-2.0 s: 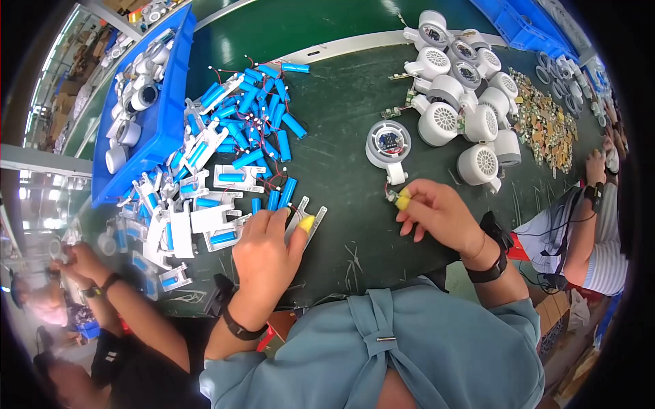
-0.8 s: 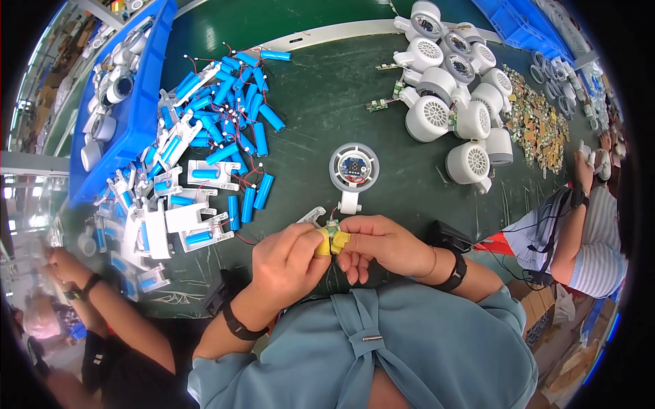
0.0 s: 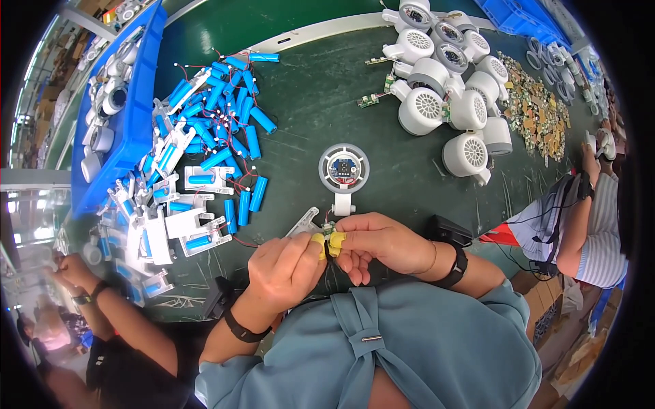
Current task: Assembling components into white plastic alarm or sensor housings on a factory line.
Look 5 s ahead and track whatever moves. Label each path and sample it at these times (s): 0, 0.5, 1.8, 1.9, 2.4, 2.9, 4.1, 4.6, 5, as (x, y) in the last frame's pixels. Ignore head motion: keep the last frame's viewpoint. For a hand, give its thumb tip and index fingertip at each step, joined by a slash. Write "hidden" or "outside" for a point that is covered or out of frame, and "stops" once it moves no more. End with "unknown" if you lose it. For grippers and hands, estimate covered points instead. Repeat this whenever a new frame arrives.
white round fan housing with grey rim and wired circuit board: (344, 169) (338, 182) (344, 167) (343, 168) (340, 169) (345, 159) (342, 163) (340, 168) (339, 174)
white plastic holder with blue battery: (303, 226) (301, 235) (301, 225) (298, 226) (302, 224) (299, 232) (280, 225) (284, 221) (285, 221)
left hand: (318, 250)/(315, 240) (304, 266)/(311, 257) (306, 247)/(307, 235) (304, 250)/(306, 240) (304, 250)/(307, 241) (306, 245)/(307, 228) (297, 228)/(294, 208) (298, 230)/(299, 210) (303, 229)/(301, 210)
right hand: (339, 238)/(342, 258) (339, 249)/(342, 267) (329, 242)/(334, 258) (328, 242)/(333, 260) (325, 243)/(325, 258) (325, 235)/(327, 241) (363, 207)/(377, 155) (341, 198)/(352, 142) (345, 201)/(352, 147)

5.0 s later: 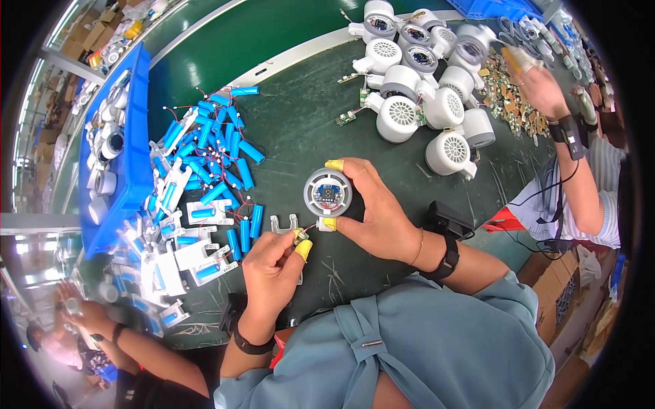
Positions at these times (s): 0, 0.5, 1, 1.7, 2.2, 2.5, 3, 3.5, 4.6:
white round fan housing with grey rim and wired circuit board: (327, 193) (327, 212) (330, 302) hidden hidden hidden hidden hidden hidden
white round fan housing with grey rim and wired circuit board: (448, 153) (448, 153) (448, 153) (448, 153) (448, 153) (448, 153) (391, 171) (381, 179) (363, 202)
white plastic holder with blue battery: (209, 271) (209, 271) (209, 271) (209, 271) (218, 282) (223, 288) (290, 292) (300, 294) (310, 263)
left hand: (302, 249)/(298, 232) (300, 269)/(297, 249) (285, 364)/(280, 333) (123, 296)/(117, 291) (222, 265)/(222, 253) (220, 290)/(219, 282) (278, 285)/(284, 277) (304, 276)/(309, 265) (317, 274)/(317, 260)
right hand: (337, 218)/(334, 167) (336, 244)/(333, 181) (336, 336)/(329, 289) (345, 250)/(320, 227) (378, 257)/(363, 242) (485, 194)/(485, 170) (381, 223)/(377, 219) (356, 244)/(348, 242) (342, 262)/(336, 270)

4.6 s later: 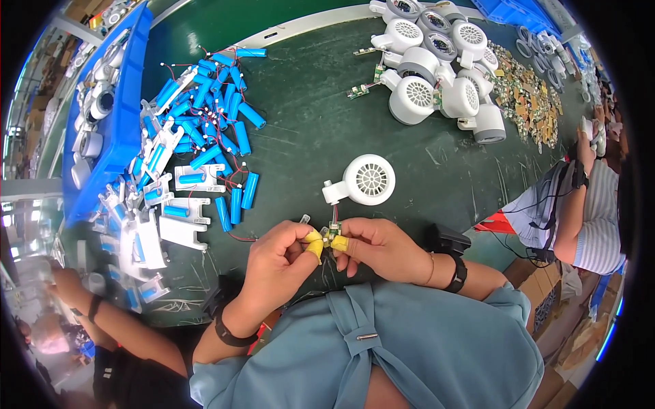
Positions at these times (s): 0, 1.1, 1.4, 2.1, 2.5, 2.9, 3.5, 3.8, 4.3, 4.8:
white round fan housing with grey rim and wired circuit board: (369, 180) (367, 180) (367, 178) (368, 180) (369, 184) (382, 193) (364, 187) (368, 192) (357, 193) (361, 187)
white plastic holder with blue battery: (304, 240) (311, 239) (306, 235) (306, 243) (308, 245) (325, 268) (338, 272) (325, 255) (330, 263) (333, 265)
left hand: (310, 253)/(312, 238) (317, 249)/(319, 234) (313, 251)/(314, 229) (309, 243)/(311, 218) (310, 244)/(312, 222) (318, 255)/(324, 240) (311, 260)/(320, 244) (308, 257)/(315, 240) (305, 257)/(311, 238) (297, 250)/(299, 236)
right hand: (339, 243)/(332, 251) (337, 242)/(339, 242) (336, 247)/(337, 245) (359, 211)/(378, 157) (362, 213)/(378, 162) (363, 226)/(395, 160) (339, 224)/(371, 159) (351, 229)/(366, 164) (338, 230)/(363, 160) (331, 225)/(353, 157)

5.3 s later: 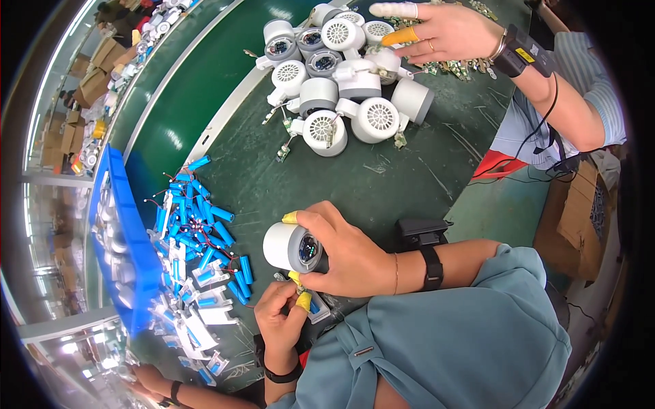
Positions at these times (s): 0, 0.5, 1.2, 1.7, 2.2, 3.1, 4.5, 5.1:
white round fan housing with grey rim and wired circuit board: (293, 247) (280, 252) (116, 265) (120, 221) (133, 98) (122, 71) hidden hidden
white plastic holder with blue battery: (315, 307) (297, 315) (119, 281) (104, 245) (131, 113) (127, 80) hidden hidden
white round fan housing with grey rim and wired circuit board: (324, 133) (324, 133) (324, 133) (324, 133) (324, 133) (324, 133) (309, 152) (306, 168)
white plastic holder with blue battery: (216, 316) (216, 316) (216, 316) (216, 316) hidden hidden (224, 313) (245, 325)
left hand: (304, 299)/(300, 288) (287, 309)/(295, 299) (97, 266)/(109, 271) (94, 230)/(99, 229) (119, 113)/(121, 115) (223, 307)/(221, 295) (229, 331)/(215, 311) (214, 318)/(209, 308)
right hand: (306, 275)/(292, 218) (303, 277)/(292, 224) (314, 270)/(307, 254) (302, 274)/(297, 262) (282, 278)/(274, 271) (324, 211)/(317, 183) (348, 204)/(338, 192) (336, 227)/(332, 232)

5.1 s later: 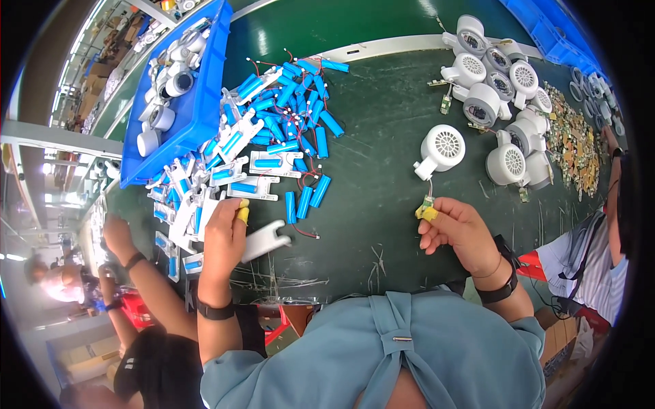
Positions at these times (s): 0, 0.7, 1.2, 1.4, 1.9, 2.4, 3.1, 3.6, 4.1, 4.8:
white round fan housing with grey rim and wired circuit board: (443, 147) (434, 164) (434, 164) (427, 173) (414, 185) (409, 187) (408, 189) (409, 188) (407, 189) (402, 189)
white plastic holder with blue battery: (263, 241) (261, 226) (260, 228) (265, 229) (328, 241) (353, 240) (360, 236) (358, 233) (357, 230) (354, 241)
blue cylindrical battery with wire lead: (291, 208) (291, 208) (291, 208) (291, 208) (297, 213) (322, 217) (360, 212) stops
left hand: (236, 216)/(239, 203) (261, 245)/(255, 221) (254, 228)/(251, 212) (261, 227)/(261, 216) (328, 248)/(331, 237) (355, 254)/(362, 241) (358, 257)/(366, 245) (359, 252)/(364, 244) (358, 256)/(368, 241) (360, 249)/(358, 230)
right hand: (432, 212)/(421, 214) (415, 229)/(407, 232) (414, 230)/(407, 232) (406, 238)/(400, 240) (387, 248)/(382, 253) (384, 253)/(381, 261) (383, 256)/(381, 264) (385, 252)/(375, 250) (381, 250)/(383, 247) (415, 231)/(435, 186)

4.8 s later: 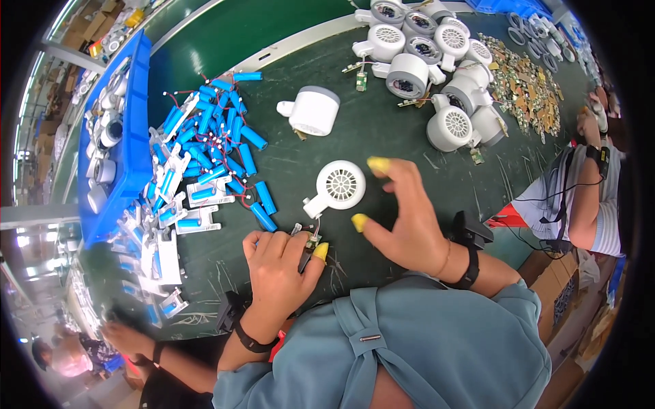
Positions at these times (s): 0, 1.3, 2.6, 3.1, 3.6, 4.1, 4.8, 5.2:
white round fan housing with grey rim and wired circuit board: (341, 185) (343, 186) (342, 197) (365, 224) (342, 183) (442, 174) (558, 126) (557, 130)
white plastic holder with blue battery: (304, 251) (314, 268) (338, 250) (335, 251) (331, 252) stops
left hand: (314, 256)/(306, 238) (308, 262)/(311, 249) (325, 271)/(333, 251) (349, 282)/(358, 275) (327, 253)/(343, 236) (375, 209)/(399, 167) (500, 122)/(517, 113) (373, 239)/(417, 222)
right hand: (365, 225)/(372, 173) (338, 253)/(343, 243) (362, 273)/(375, 281) (383, 291)/(399, 297) (393, 281)/(406, 287) (380, 248)/(382, 240) (390, 210)/(374, 207) (402, 219)/(390, 233)

